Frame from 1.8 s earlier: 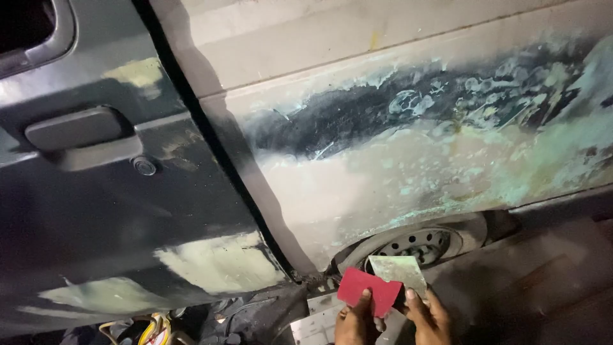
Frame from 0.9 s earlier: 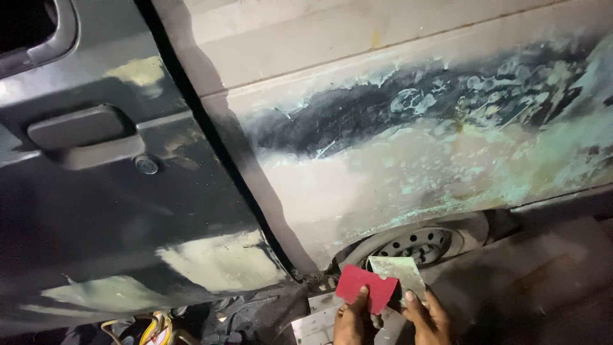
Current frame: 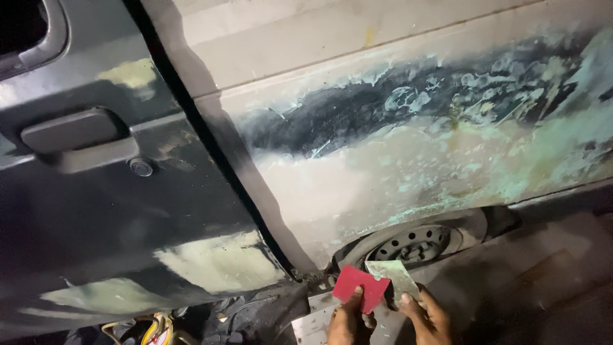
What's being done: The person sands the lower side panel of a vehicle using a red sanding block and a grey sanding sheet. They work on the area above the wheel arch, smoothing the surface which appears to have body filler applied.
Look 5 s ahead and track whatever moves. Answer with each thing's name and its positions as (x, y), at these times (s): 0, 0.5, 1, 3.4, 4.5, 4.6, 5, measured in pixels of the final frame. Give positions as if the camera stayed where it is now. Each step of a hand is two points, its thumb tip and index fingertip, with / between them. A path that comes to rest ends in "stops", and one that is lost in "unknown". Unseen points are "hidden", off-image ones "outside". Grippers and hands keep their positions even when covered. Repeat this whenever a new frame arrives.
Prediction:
red rectangular card: (361, 288) (360, 288) (358, 287) hidden (324, 275) (332, 273) (370, 303)
grey-green stained sheet: (396, 279) (394, 280) (393, 281) (374, 265) (415, 279) (416, 278) (410, 293)
right hand: (406, 295)/(400, 290) (405, 298)/(399, 290) (404, 301)/(398, 293) (376, 301)/(371, 286) (429, 264)/(427, 257) (429, 279)/(428, 256) (412, 320)/(413, 273)

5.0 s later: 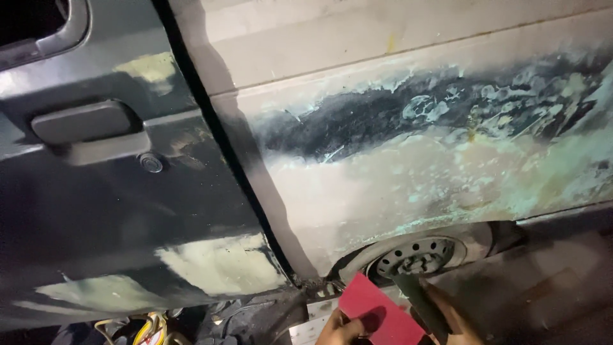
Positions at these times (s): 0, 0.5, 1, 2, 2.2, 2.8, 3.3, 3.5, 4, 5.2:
red rectangular card: (379, 312) (384, 313) (391, 320) (356, 280) (366, 285) (357, 289) (352, 284) (348, 290) (369, 289) (353, 288)
grey-green stained sheet: (420, 305) (417, 312) (426, 320) (413, 311) (404, 315) (439, 282) (409, 303) (416, 293) (430, 252) (365, 207)
left hand: (374, 317)/(373, 308) (369, 321)/(351, 318) (377, 320)/(371, 320) (357, 293)/(355, 285) (365, 302)/(367, 303) (352, 298)/(354, 293) (348, 293)/(344, 291) (342, 288)/(340, 284) (364, 285)/(361, 281) (349, 289)/(350, 284)
right hand: (422, 333)/(422, 284) (419, 291)/(413, 283) (426, 293)/(421, 284) (424, 310)/(425, 292) (419, 313)/(418, 307) (452, 290)/(454, 282) (421, 300)/(420, 298) (429, 296)/(426, 295) (440, 255)/(446, 241) (395, 232)/(343, 207)

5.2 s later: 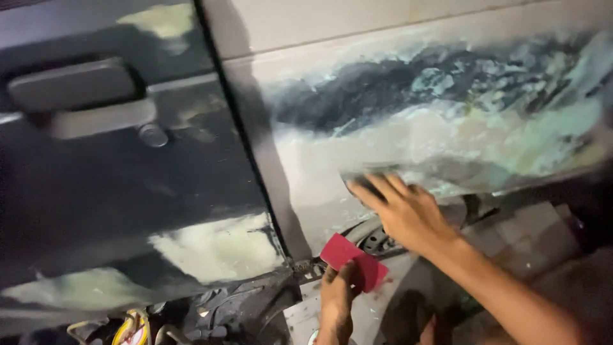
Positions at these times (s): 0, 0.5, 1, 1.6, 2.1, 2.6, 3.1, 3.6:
red rectangular card: (354, 263) (358, 262) (354, 261) (360, 262) (351, 269) (345, 262) (388, 258) (358, 288)
grey-green stained sheet: (370, 182) (376, 152) (393, 229) (378, 138) (398, 234) (411, 266) (406, 259) (382, 259)
left hand: (351, 264)/(351, 259) (355, 263)/(356, 259) (351, 262)/(351, 262) (358, 262)/(358, 259) (351, 270)/(346, 266) (342, 272)/(343, 268) (386, 266)/(391, 248) (344, 306)/(355, 290)
right hand: (398, 204)/(350, 183) (395, 177)/(354, 158) (408, 249)/(377, 228) (392, 166)/(361, 141) (406, 239)/(400, 222) (426, 266)/(417, 265) (414, 262)/(409, 262) (387, 265)/(384, 265)

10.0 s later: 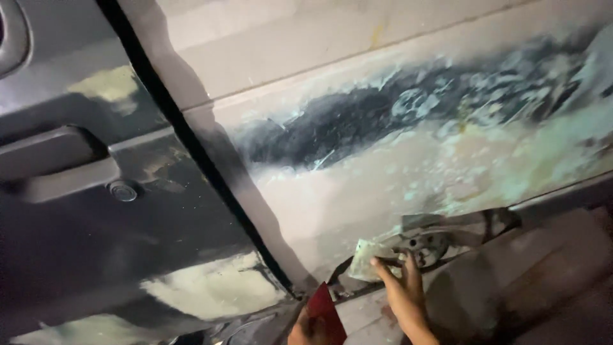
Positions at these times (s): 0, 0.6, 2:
red rectangular card: (326, 314) (407, 301) (388, 295)
grey-green stained sheet: (374, 262) (479, 308) (424, 296)
left hand: (316, 322)/(315, 304) (397, 297)/(380, 278) (375, 291)/(371, 282)
right hand: (377, 258)/(388, 252) (478, 321)/(492, 305) (441, 310)/(435, 302)

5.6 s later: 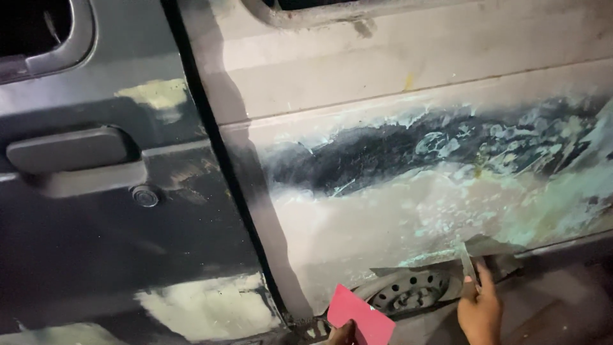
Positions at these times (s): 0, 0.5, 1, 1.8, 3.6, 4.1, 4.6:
red rectangular card: hidden hidden (348, 316) (342, 317) (364, 338) (368, 335) (369, 327)
grey-green stained sheet: (468, 265) (457, 268) (424, 276) (429, 271) (403, 321) (429, 312) (422, 311)
right hand: (470, 276)/(477, 267) (458, 280)/(466, 269) (435, 297)/(427, 274) (455, 295)/(427, 271) (416, 330)/outside (449, 329)/(462, 319) (439, 327)/(446, 311)

